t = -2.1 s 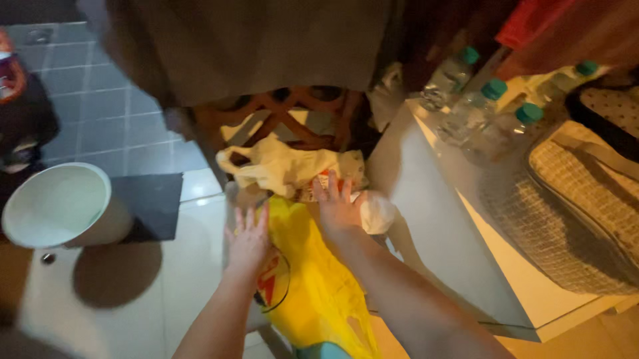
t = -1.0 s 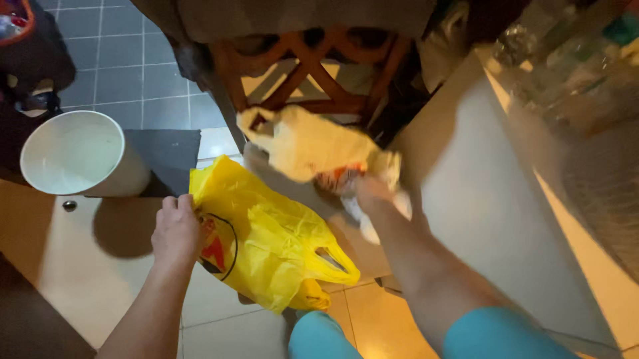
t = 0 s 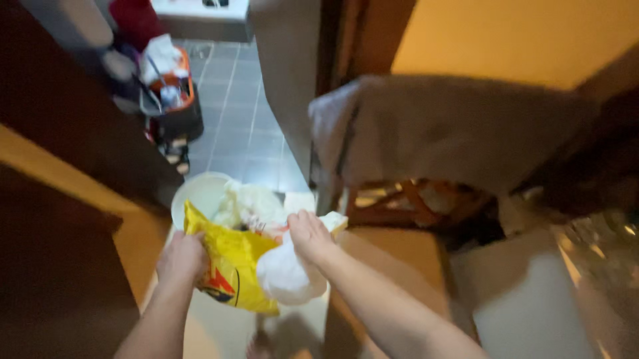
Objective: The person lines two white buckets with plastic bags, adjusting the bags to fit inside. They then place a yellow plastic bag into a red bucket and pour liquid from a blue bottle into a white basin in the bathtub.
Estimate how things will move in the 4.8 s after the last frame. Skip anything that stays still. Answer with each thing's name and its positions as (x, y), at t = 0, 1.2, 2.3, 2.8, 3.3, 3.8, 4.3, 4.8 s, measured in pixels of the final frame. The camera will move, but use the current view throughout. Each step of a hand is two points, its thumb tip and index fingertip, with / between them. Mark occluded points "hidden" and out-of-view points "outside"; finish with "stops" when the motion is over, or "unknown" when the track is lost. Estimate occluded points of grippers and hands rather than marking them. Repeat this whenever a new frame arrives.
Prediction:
yellow plastic bag: (232, 264) (180, 77) (189, 64) (211, 75) (220, 74) stops
cream plastic bag with orange print: (262, 209) (197, 40) (196, 10) (216, 33) (226, 55) (232, 65) stops
thin white plastic bag: (290, 274) (176, 9) outside (198, 7) (207, 48) (213, 61) (208, 63) (213, 75)
white bucket with greenish bottom: (200, 194) (200, 194) (200, 194) (200, 194) (200, 194) (219, 124) (231, 104) (231, 104)
left hand: (200, 246)/(204, 236) (175, 86)/(172, 69) (178, 59)/(177, 45) (215, 103)/(208, 79) (207, 131)/(210, 123) (201, 117)/(200, 119) (209, 88)/(214, 92) (203, 93)/(204, 93)
right hand: (300, 235)/(294, 226) (232, 78)/(230, 74) (232, 52)/(229, 47) (247, 61)/(245, 58) (234, 74)/(233, 70) (231, 68)/(235, 70) (222, 84)/(221, 78) (251, 120)/(249, 116)

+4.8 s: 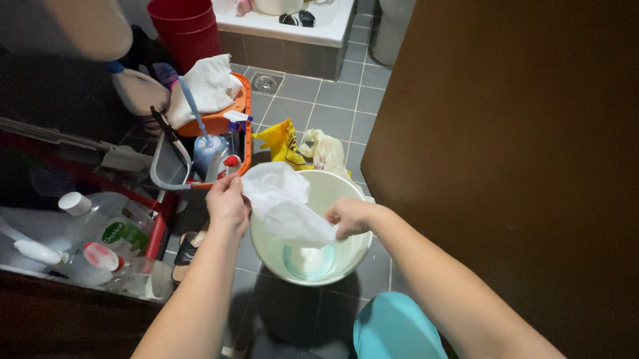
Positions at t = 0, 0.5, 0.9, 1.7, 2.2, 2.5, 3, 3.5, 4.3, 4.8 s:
thin white plastic bag: (285, 204) (303, 202) (289, 202) (307, 206) (299, 203) (297, 219) (308, 215) (301, 202) (281, 147) (243, 180)
white bucket with greenish bottom: (310, 239) (310, 239) (310, 239) (310, 239) (310, 239) (310, 239) (310, 239) (321, 233) (302, 170) (258, 201)
left hand: (240, 176)/(242, 173) (288, 203)/(283, 195) (225, 177)/(233, 179) (269, 179)/(269, 178) (263, 199)/(265, 191) (267, 212)/(263, 203) (266, 202)/(264, 197) (261, 200)/(257, 195) (214, 133)/(199, 138) (180, 148)/(178, 149)
right hand: (341, 240)/(335, 226) (311, 175)/(304, 178) (354, 166)/(379, 152) (362, 171)/(380, 142) (357, 162)/(381, 141) (311, 225)/(307, 201) (371, 205)/(371, 197) (367, 196)/(370, 185) (355, 123)/(356, 104) (337, 146)/(329, 132)

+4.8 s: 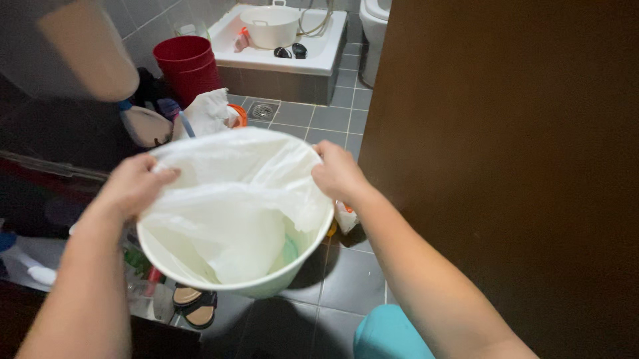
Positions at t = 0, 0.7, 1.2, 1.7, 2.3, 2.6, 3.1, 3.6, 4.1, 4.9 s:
thin white plastic bag: (235, 199) (264, 260) (276, 266) (282, 290) (270, 266) (272, 263) (279, 258) (278, 263) (298, 272) (305, 264)
white bucket with greenish bottom: (238, 212) (273, 275) (287, 272) (295, 295) (276, 257) (276, 257) (276, 257) (278, 259) (290, 260) (302, 252)
left hand: (178, 172)/(176, 173) (213, 270)/(203, 236) (233, 239)/(213, 235) (261, 247)/(251, 253) (267, 258)/(255, 246) (282, 323)/(278, 315) outside/(256, 331) (227, 256)/(211, 245) (248, 267)/(250, 271) (233, 265)/(235, 272)
right hand: (320, 166)/(313, 154) (319, 230)/(311, 218) (322, 220)/(317, 223) (319, 225)/(324, 244) (325, 258)/(337, 240) (339, 268)/(331, 256) (341, 259)/(347, 246) (280, 262)/(274, 244) (300, 303)/(301, 272) (355, 236)/(355, 235)

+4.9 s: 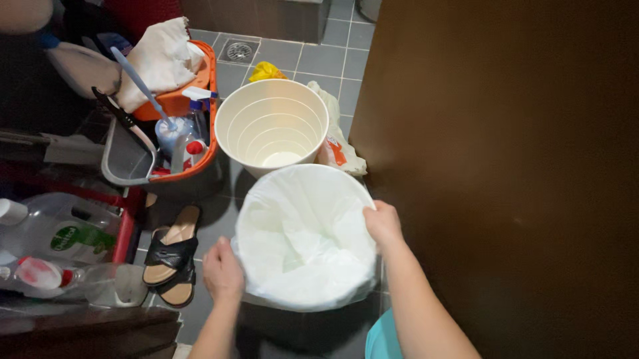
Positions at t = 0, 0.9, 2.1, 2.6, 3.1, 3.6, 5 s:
thin white plastic bag: (306, 237) (254, 217) (241, 215) (247, 218) (267, 214) (258, 215) (262, 204)
white bucket with greenish bottom: (306, 238) (251, 236) stops
left hand: (223, 240)/(226, 245) (271, 264)/(296, 277) (242, 281)/(235, 275) (228, 292)/(215, 288) (229, 285)/(217, 285) (220, 278)/(221, 280) (278, 265)/(279, 260)
right hand: (363, 207)/(362, 204) (281, 283)/(278, 278) (223, 301)/(226, 298) (209, 294)/(212, 290) (220, 266)/(222, 260) (243, 293)/(245, 293) (282, 282)/(284, 281)

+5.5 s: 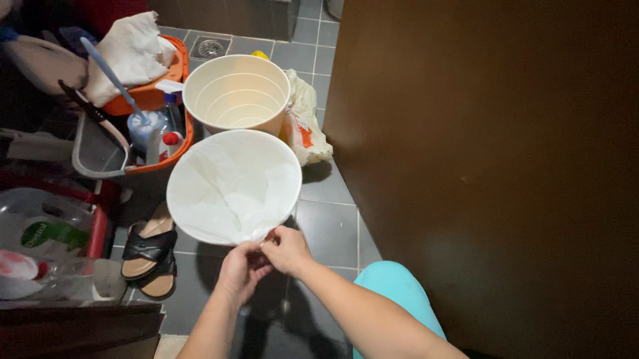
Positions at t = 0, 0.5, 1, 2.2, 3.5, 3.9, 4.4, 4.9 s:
cream plastic bag with orange print: (304, 125) (304, 125) (304, 125) (304, 125) (304, 125) (332, 133) (333, 140) (340, 166)
thin white plastic bag: (234, 187) (237, 187) (239, 189) (227, 211) (219, 209) (198, 217) (193, 222) (174, 230)
white bucket with greenish bottom: (234, 188) (234, 188) (234, 188) (229, 210) (225, 205) (207, 215) (199, 222) (178, 231)
white ribbed bucket: (237, 94) (237, 94) (237, 94) (237, 94) (237, 94) (237, 94) (266, 109) (275, 134)
left hand: (256, 244)/(264, 244) (259, 242)/(265, 244) (257, 246)/(259, 244) (279, 251)/(273, 247) (275, 243)/(270, 236) (257, 244)/(246, 242) (256, 242)/(243, 241) (247, 235)/(234, 237)
right hand: (264, 246)/(269, 244) (265, 245)/(270, 248) (276, 259)/(275, 264) (303, 177)/(298, 173) (304, 181)/(302, 175) (316, 172)/(314, 167) (278, 150)/(270, 130) (293, 178)/(291, 174)

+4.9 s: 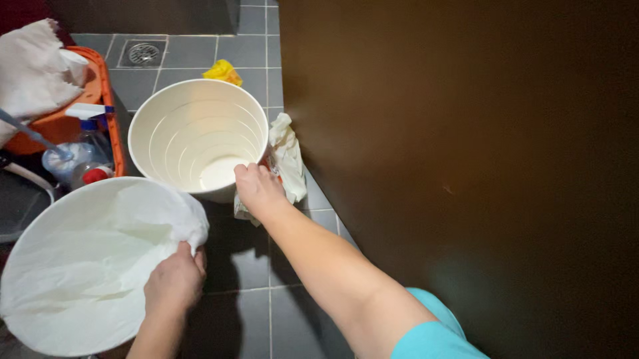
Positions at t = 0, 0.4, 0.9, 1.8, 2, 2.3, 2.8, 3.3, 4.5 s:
cream plastic bag with orange print: (284, 165) (314, 186) (355, 221) (318, 179) (314, 179) (311, 162) (275, 131) (299, 210) (261, 228)
thin white plastic bag: (100, 264) (98, 270) (107, 257) (172, 154) (185, 151) stops
white bucket with greenish bottom: (100, 266) (97, 271) (106, 258) (174, 157) (185, 153) stops
white ribbed bucket: (199, 137) (232, 169) (273, 228) (295, 287) (269, 280) (246, 277) (270, 262) stops
left hand: (201, 252)/(188, 256) (191, 247)/(178, 253) (186, 274)/(183, 260) (182, 217)/(191, 198) (221, 209)/(215, 188) (187, 237)/(195, 218) (246, 215)/(243, 203) (279, 235)/(263, 217) (244, 244)/(244, 223)
right hand: (247, 182)/(245, 177) (281, 205)/(279, 203) (338, 221)/(338, 221) (330, 216)/(324, 205) (309, 205)/(319, 197) (327, 132)/(338, 135) (253, 276)/(246, 267) (329, 169)/(363, 166) (287, 205)/(295, 209)

